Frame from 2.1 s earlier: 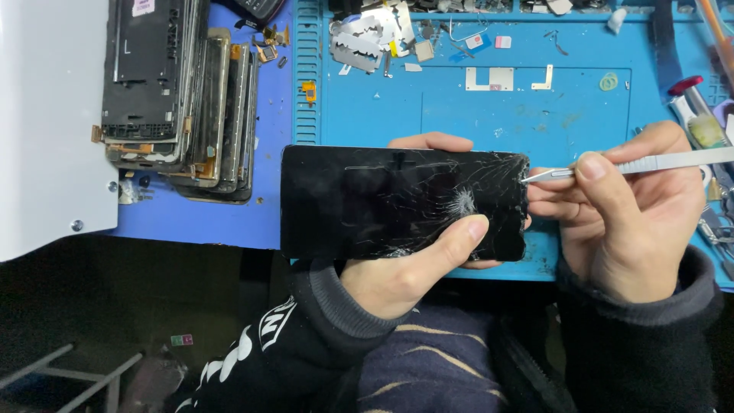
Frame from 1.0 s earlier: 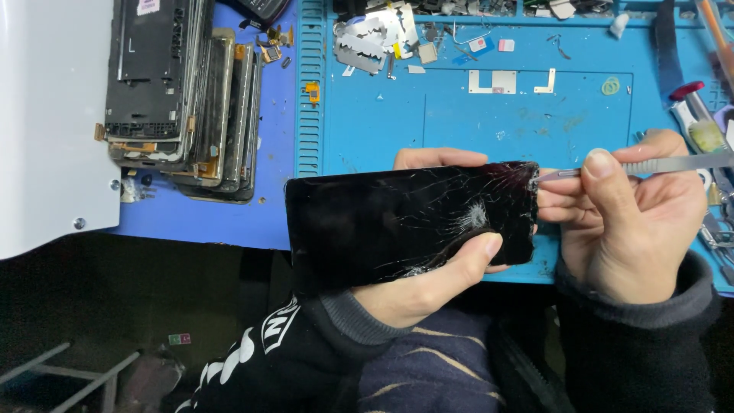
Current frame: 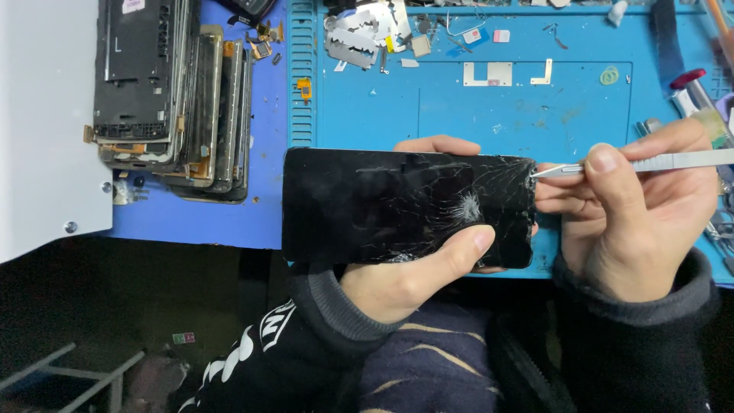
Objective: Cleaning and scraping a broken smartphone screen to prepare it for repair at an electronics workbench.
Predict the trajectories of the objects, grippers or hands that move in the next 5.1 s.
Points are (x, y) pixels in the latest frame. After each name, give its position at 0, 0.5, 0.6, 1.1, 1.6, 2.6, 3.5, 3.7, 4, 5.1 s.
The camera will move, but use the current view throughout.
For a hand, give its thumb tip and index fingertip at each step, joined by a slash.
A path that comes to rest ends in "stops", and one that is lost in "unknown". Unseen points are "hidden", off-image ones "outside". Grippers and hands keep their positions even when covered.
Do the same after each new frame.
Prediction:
silver metal scalpel: (645, 164) (645, 161) (646, 162) (663, 164) (648, 162) (648, 166) (648, 167) stops
left hand: (487, 239)/(472, 149) (484, 246)/(479, 172) (485, 249)/(485, 164) (483, 232)/(474, 149) (488, 240)/(483, 167) (485, 230)/(481, 154) (485, 226)/(485, 159) (486, 228)/(488, 167) (488, 234)/(489, 164) (484, 223)/(481, 152)
right hand: (605, 147)/(627, 153) (599, 150)/(617, 154) (601, 149)/(623, 154) (634, 143)/(659, 142) (601, 146)/(628, 149) (602, 153)/(629, 157) (608, 150)/(630, 155) (595, 156)/(622, 164) (595, 151)/(618, 159) (594, 151)/(619, 158)

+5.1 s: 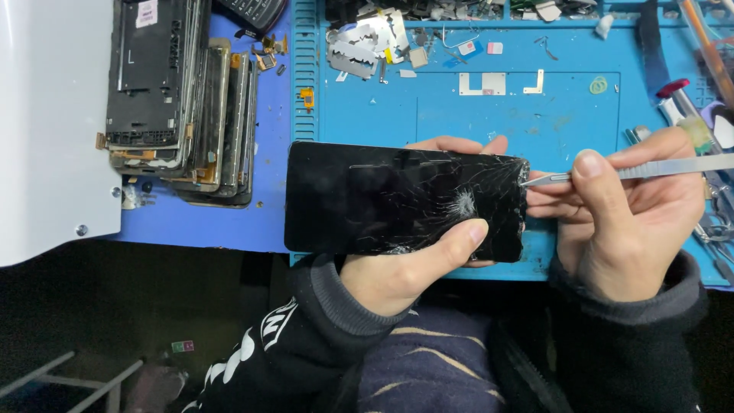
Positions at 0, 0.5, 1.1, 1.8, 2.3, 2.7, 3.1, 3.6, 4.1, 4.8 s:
cracked black smartphone screen: (406, 202) (412, 209) (408, 205) (403, 205) (406, 201) (403, 211) (402, 210) (389, 193) (389, 194) (392, 204)
silver metal scalpel: (637, 172) (644, 173) (661, 167) (635, 171) (637, 186) (632, 193) (650, 189) (673, 223) (575, 277) (699, 240)
left hand: (479, 225)/(476, 156) (487, 240)/(492, 159) (478, 230)/(476, 161) (473, 230)/(471, 149) (470, 222)/(475, 143) (482, 226)/(471, 152) (481, 228)/(468, 147) (448, 205)/(436, 135) (449, 208)/(434, 124) (459, 223)/(458, 147)
right hand: (587, 154)/(612, 160) (593, 152)/(615, 168) (622, 150)/(646, 154) (584, 164)/(603, 167) (591, 177)/(606, 184) (577, 179)/(611, 192) (578, 180)/(610, 189) (627, 177)/(673, 177) (527, 238)/(548, 221) (631, 226)/(651, 224)

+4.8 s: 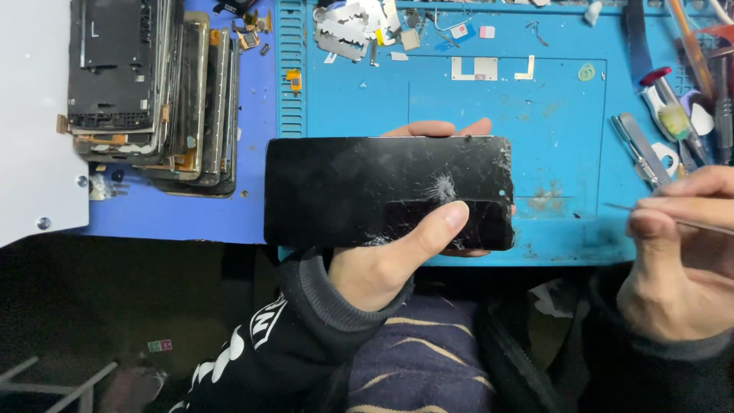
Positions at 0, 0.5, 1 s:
cracked black smartphone screen: (388, 193) (405, 204) (403, 200)
silver metal scalpel: (700, 225) (638, 193) (625, 201)
left hand: (460, 213)/(457, 132) (481, 228)/(472, 150) (478, 222)/(464, 146)
right hand: (631, 211)/(650, 209) (609, 188)/(613, 195) (598, 184)/(619, 201)

